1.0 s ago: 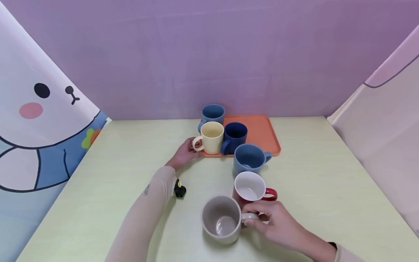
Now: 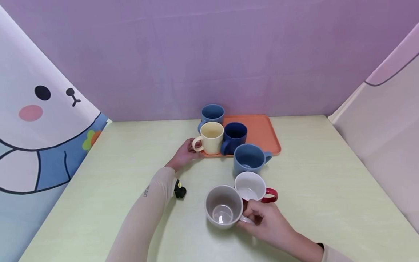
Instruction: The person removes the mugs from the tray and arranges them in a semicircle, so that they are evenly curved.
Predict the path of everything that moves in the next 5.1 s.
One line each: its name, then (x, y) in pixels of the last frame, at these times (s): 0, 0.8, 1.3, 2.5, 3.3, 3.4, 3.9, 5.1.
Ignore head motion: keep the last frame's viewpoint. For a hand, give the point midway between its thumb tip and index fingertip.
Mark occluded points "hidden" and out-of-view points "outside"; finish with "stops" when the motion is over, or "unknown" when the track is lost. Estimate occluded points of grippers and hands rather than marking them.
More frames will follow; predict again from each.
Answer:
left hand: (199, 146) (198, 146) (199, 146) (194, 144) (212, 155) (215, 154) (223, 149) (226, 148)
right hand: (240, 224) (238, 225) (252, 218) (283, 137) (281, 142) (280, 143) stops

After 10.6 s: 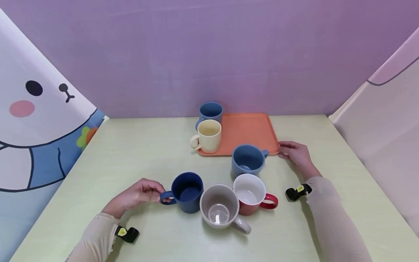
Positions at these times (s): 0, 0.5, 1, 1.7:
left hand: (161, 198) (165, 181) (173, 161) (188, 145)

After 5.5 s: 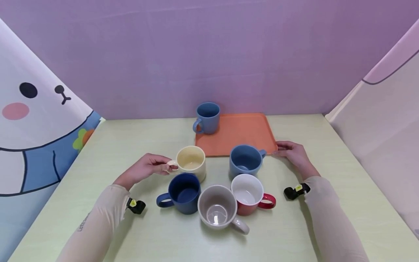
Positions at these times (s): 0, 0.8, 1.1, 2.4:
left hand: (171, 166) (171, 170) (171, 171) (184, 126)

